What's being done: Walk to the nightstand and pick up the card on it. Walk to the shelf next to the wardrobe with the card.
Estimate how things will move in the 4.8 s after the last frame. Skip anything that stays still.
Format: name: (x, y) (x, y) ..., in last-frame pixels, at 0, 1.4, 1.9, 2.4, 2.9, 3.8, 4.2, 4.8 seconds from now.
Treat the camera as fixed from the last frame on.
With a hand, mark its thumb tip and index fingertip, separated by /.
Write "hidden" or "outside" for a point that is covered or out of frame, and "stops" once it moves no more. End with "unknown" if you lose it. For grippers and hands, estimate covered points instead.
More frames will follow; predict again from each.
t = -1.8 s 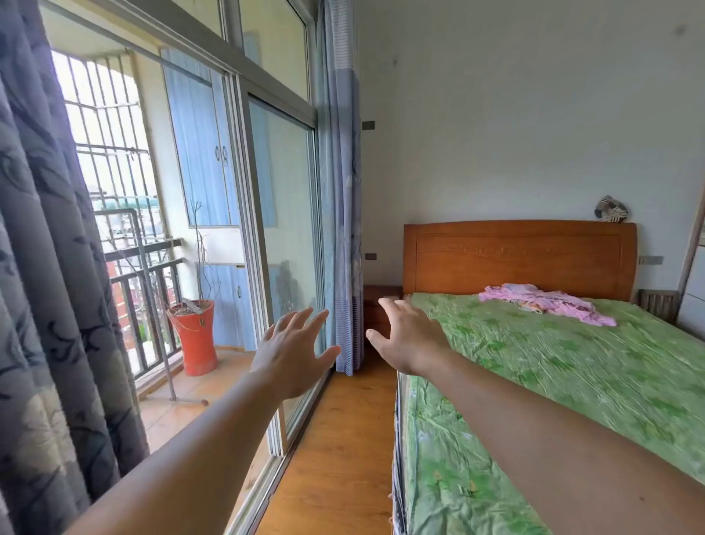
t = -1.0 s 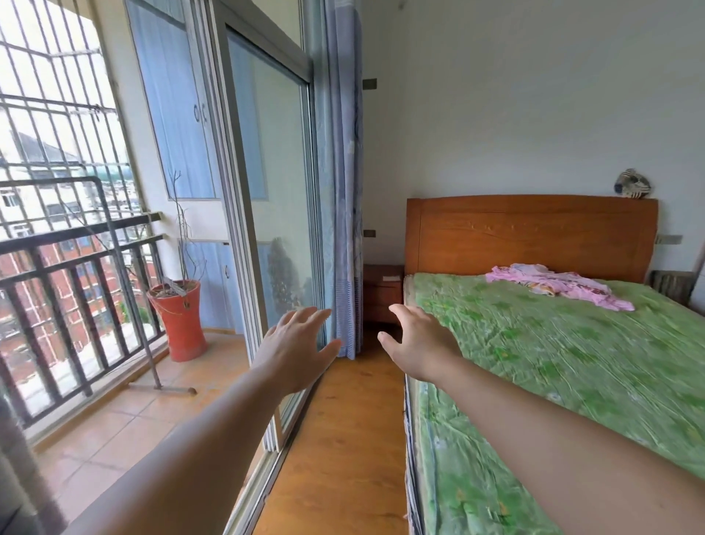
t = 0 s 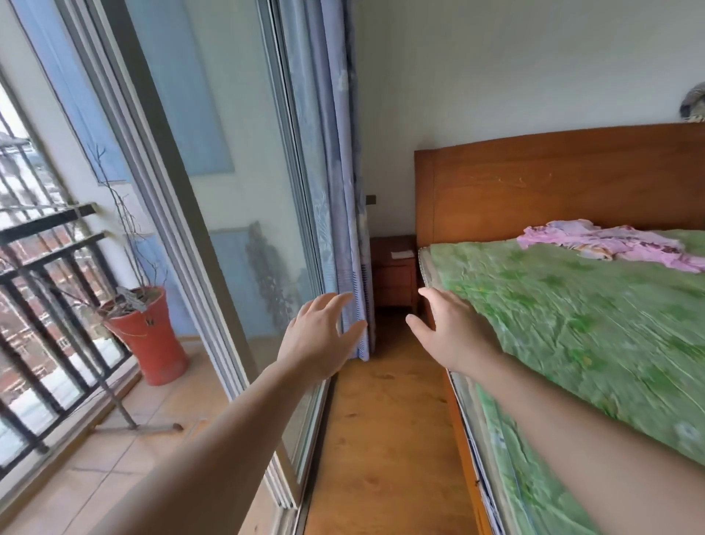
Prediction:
white printed card with red edge: (402, 255) (402, 255) (402, 255) (402, 255) (402, 255) (401, 255) (403, 252) (447, 197)
left hand: (365, 315)/(351, 287) (385, 204)/(381, 198) (402, 192)/(399, 188) (397, 198)/(394, 195) (399, 224)/(396, 221) (397, 248)/(395, 248) (398, 244)/(396, 243) (441, 185)/(441, 182)
right hand: (410, 310)/(421, 285) (399, 204)/(406, 201) (415, 192)/(420, 189) (408, 198)/(411, 195) (404, 225)/(406, 224) (403, 262)/(402, 252) (408, 252)/(406, 252) (453, 196)/(451, 195)

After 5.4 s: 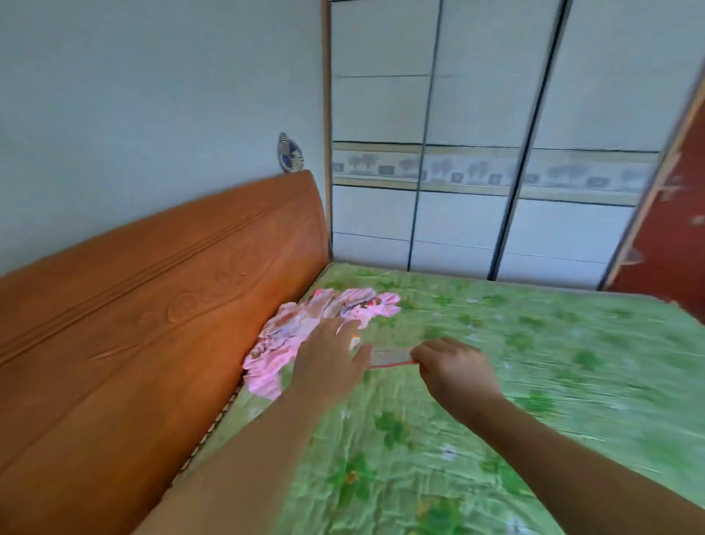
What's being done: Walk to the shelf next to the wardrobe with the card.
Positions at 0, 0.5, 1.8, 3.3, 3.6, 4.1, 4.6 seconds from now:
white printed card with red edge: (389, 357) outside hidden hidden hidden outside outside
left hand: (371, 341)/(357, 323) outside unknown
right hand: (427, 375)/(421, 368) outside unknown

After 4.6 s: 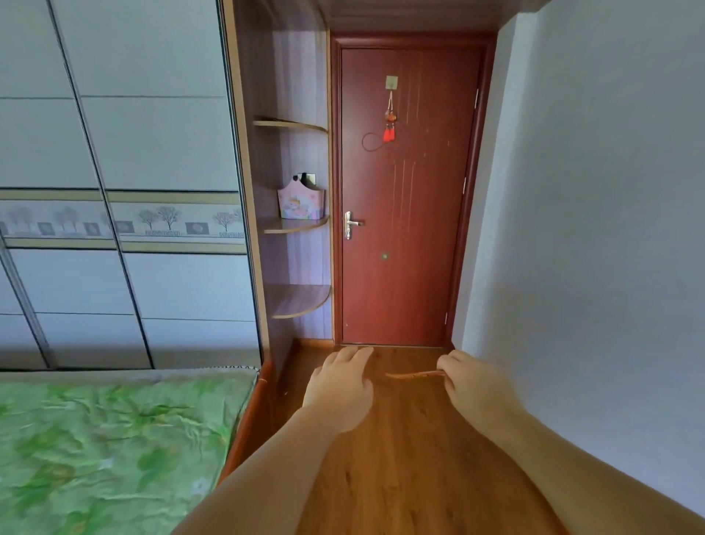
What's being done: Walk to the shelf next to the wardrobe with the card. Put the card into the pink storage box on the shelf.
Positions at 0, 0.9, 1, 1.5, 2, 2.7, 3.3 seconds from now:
white printed card with red edge: (416, 374) (353, 234) (348, 229) (325, 191) (316, 179) (313, 178) hidden
left hand: (367, 371)/(372, 340) (334, 239)/(334, 229) (331, 233)/(331, 223) (311, 194)/(309, 187) (308, 184)/(307, 177) (306, 185)/(306, 182) (308, 186)/(305, 184)
right hand: (442, 370)/(437, 372) (367, 237)/(364, 235) (363, 233)/(360, 231) (334, 191)/(332, 191) (326, 178)/(323, 178) (315, 187)/(311, 187) (309, 195)/(310, 194)

